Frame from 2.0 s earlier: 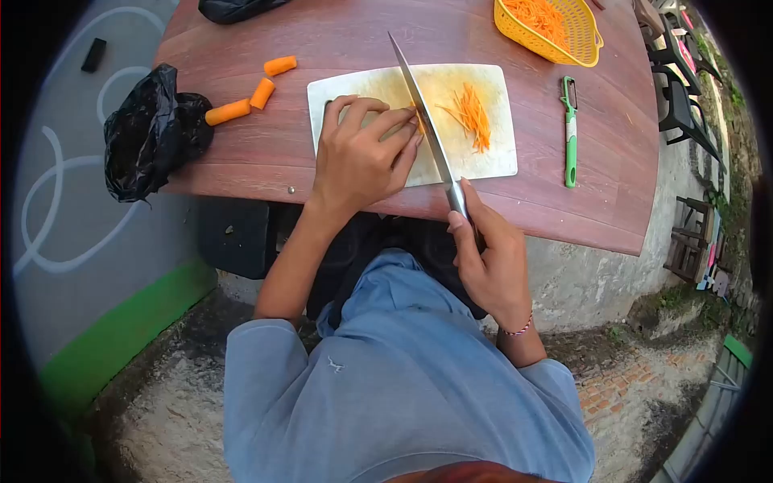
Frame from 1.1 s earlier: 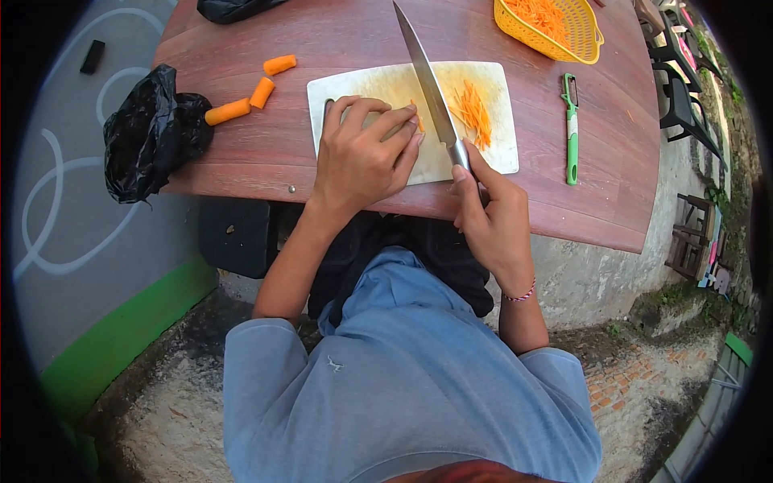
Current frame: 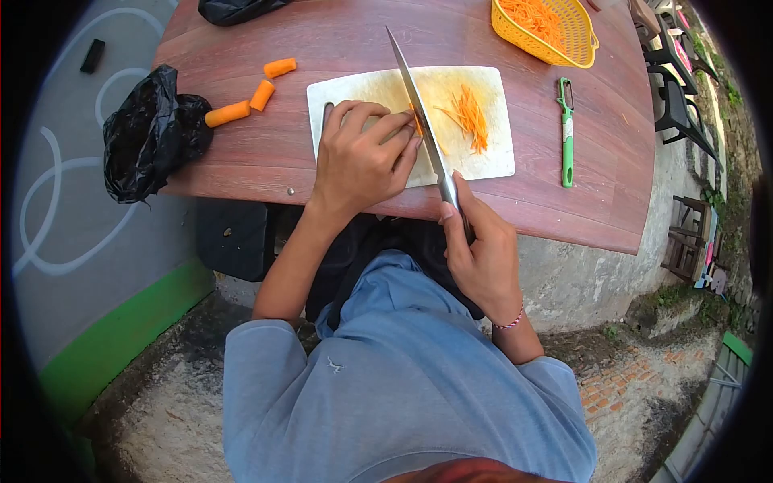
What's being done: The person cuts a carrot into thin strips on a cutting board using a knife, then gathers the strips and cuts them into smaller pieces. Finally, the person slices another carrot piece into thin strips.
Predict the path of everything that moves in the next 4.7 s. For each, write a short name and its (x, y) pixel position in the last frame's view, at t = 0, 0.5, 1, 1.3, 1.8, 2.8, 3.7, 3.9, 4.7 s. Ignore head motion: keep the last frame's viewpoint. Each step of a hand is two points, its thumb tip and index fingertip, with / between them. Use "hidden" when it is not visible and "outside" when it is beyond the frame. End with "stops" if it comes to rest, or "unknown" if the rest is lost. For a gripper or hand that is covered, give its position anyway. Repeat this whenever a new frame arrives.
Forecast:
large kitchen knife: (428, 129) (419, 109) (447, 127) (439, 124) (430, 129) (428, 128) (429, 132) (428, 132) (429, 124)
right hand: (442, 211)/(450, 177) (434, 177)/(445, 144) (465, 204)/(471, 173) (461, 203)/(467, 171) (450, 213)/(455, 183) (448, 212)/(452, 180) (447, 213)/(453, 180) (447, 214)/(453, 181) (449, 200)/(456, 168)

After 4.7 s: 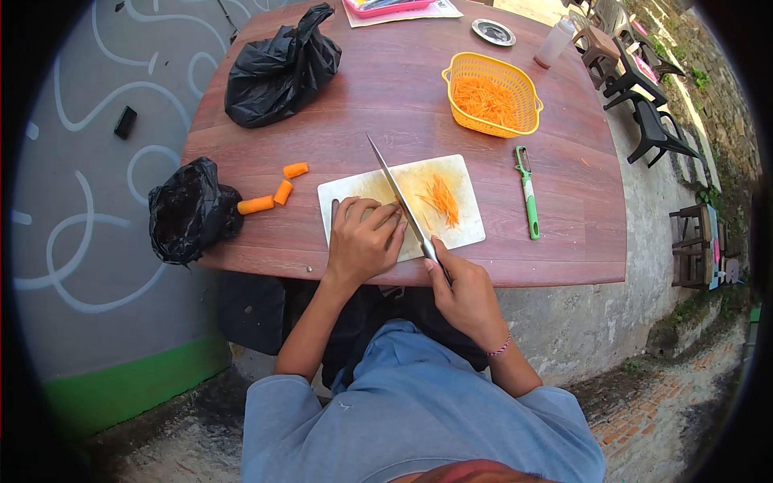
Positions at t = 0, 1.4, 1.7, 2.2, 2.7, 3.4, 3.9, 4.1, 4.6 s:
large kitchen knife: (408, 210) (434, 206) (420, 212) (428, 211) (431, 199) (415, 206) (417, 212) (414, 210) (411, 208)
short peeled carrot piece: (295, 169) (295, 169) (295, 169) (295, 169) (303, 172) (370, 200) (396, 208) (394, 210) (361, 203)
left hand: (399, 225)/(398, 214) (342, 212)/(336, 196) (422, 243)/(420, 202) (437, 239)/(436, 206) (307, 187)/(302, 164) (367, 211)/(369, 194) (391, 218)/(391, 199) (390, 220)/(388, 204) (366, 212)/(361, 193)
right hand: (429, 265)/(433, 241) (448, 261)/(455, 234) (441, 276)/(446, 240) (449, 276)/(451, 239) (454, 262)/(458, 227) (441, 262)/(444, 233) (440, 268)/(441, 246) (437, 264)/(438, 239) (435, 262)/(435, 237)

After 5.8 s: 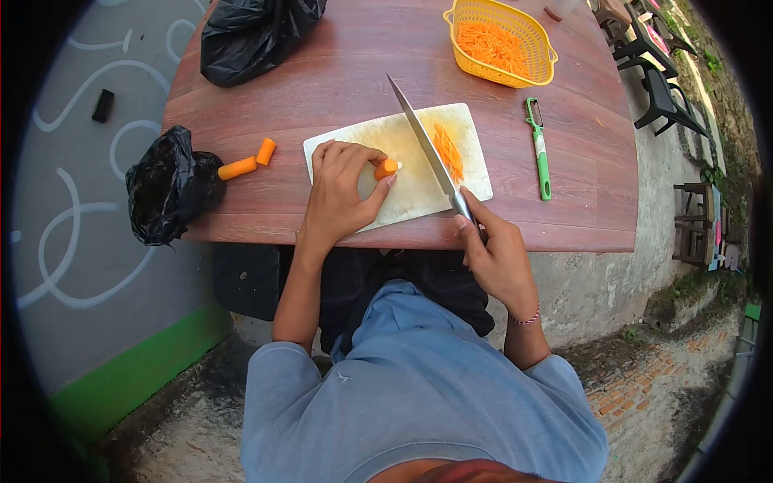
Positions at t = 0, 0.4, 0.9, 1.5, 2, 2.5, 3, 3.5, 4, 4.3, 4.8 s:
large kitchen knife: (437, 162) (437, 165) (421, 174) (409, 171) (404, 181) (401, 182) (395, 175) (389, 167) (381, 161) (385, 174) (394, 194)
short peeled carrot piece: (386, 168) (390, 163) (385, 166) (384, 165) (382, 165) (384, 164) (381, 163) (383, 163) (380, 160) (377, 156) (369, 153)
left hand: (386, 178)/(380, 161) (381, 177)/(381, 156) (384, 176)/(378, 161) (385, 174)/(374, 165) (381, 174)/(374, 165) (380, 174)/(374, 166) (373, 171)/(372, 165) (375, 171)/(373, 163) (372, 169)/(369, 161) (368, 164)/(366, 152) (368, 161)/(356, 138)
right hand: (457, 224)/(460, 198) (455, 229)/(461, 192) (447, 236)/(447, 203) (440, 242)/(439, 206) (429, 253)/(431, 217) (427, 249)/(428, 212) (415, 240)/(420, 204) (405, 227)/(412, 196) (395, 215)/(400, 190) (400, 232)/(407, 203) (418, 267)/(419, 234)

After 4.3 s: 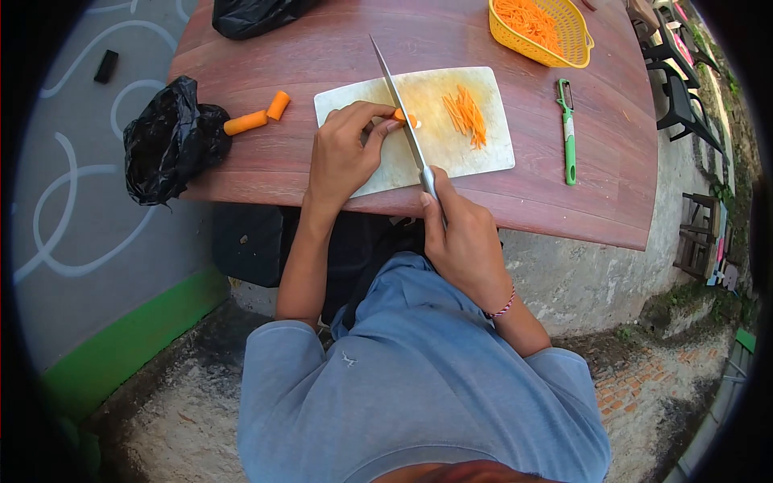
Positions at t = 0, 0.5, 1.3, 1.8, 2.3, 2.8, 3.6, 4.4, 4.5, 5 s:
large kitchen knife: (411, 135) (418, 158) (477, 130) (477, 125) (472, 136) (447, 135) (440, 127) (437, 133) (435, 130) (429, 98)
short peeled carrot piece: (402, 116) (394, 113) (411, 117) (428, 119) (415, 115) (420, 124) stops
left hand: (391, 124)/(390, 111) (392, 121)/(381, 95) (402, 123)/(399, 103) (400, 131)/(394, 99) (425, 124)/(411, 110) (415, 141)/(415, 114) stops
right hand: (423, 200)/(432, 170) (438, 240)/(442, 204) (491, 214)/(494, 176) (492, 209)/(495, 171) (492, 212)/(494, 176) (469, 205)/(470, 173) (460, 201)/(459, 157) (457, 214)/(455, 165) (454, 207)/(452, 160) (445, 167)/(444, 128)

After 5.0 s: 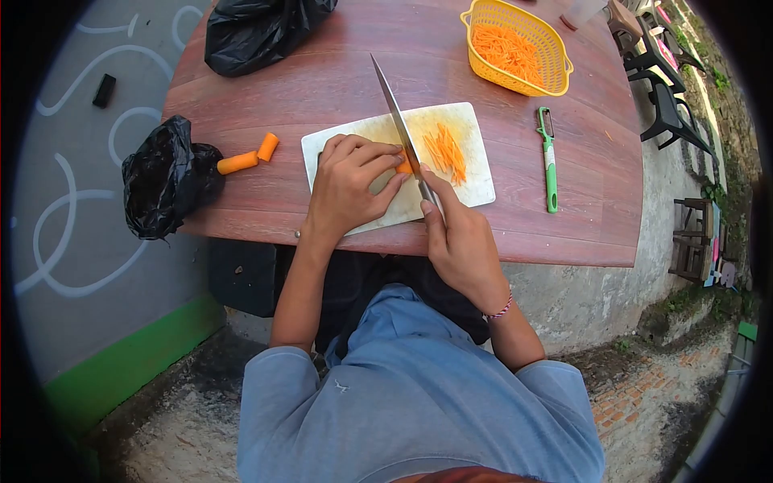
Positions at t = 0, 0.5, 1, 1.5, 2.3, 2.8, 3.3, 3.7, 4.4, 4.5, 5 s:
large kitchen knife: (408, 141) (420, 177) (423, 193) (409, 168) (404, 175) (408, 177) (405, 179) (393, 152) (404, 170) (401, 165) (396, 159)
right hand: (425, 207)/(424, 169) (440, 251)/(437, 206) (441, 268)/(442, 223) (424, 236)/(424, 192) (423, 245)/(420, 199) (427, 247)/(424, 201) (425, 253)/(421, 206) (408, 214)/(404, 172) (424, 235)/(420, 192) (419, 229)/(416, 186) (414, 217)/(408, 177)

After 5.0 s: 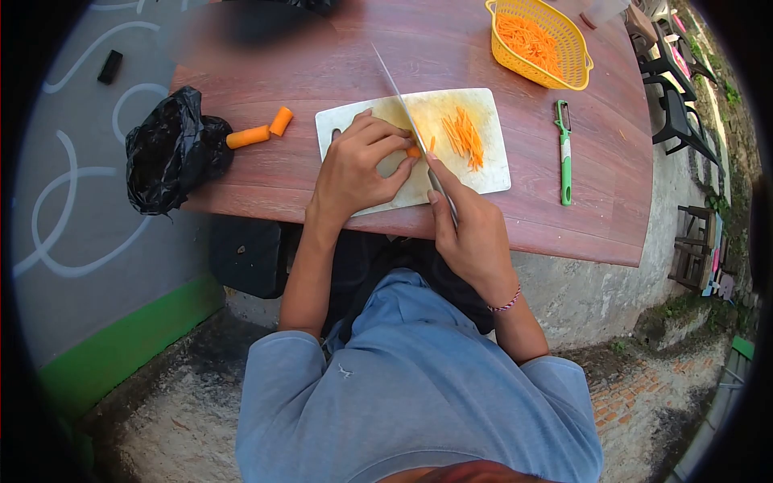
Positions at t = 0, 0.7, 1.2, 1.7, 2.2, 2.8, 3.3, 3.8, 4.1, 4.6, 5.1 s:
large kitchen knife: (417, 139) (425, 145) (420, 141) (418, 144) (428, 141) (424, 155) (417, 140) (418, 143) (428, 140) (421, 146) (414, 143)
right hand: (432, 199)/(428, 158) (444, 215)/(442, 168) (438, 208)/(436, 162) (433, 211)/(432, 168) (447, 209)/(446, 165) (442, 227)/(439, 179) (434, 203)/(430, 161) (437, 205)/(434, 163) (448, 208)/(447, 165) (438, 216)/(436, 172) (431, 211)/(429, 168)

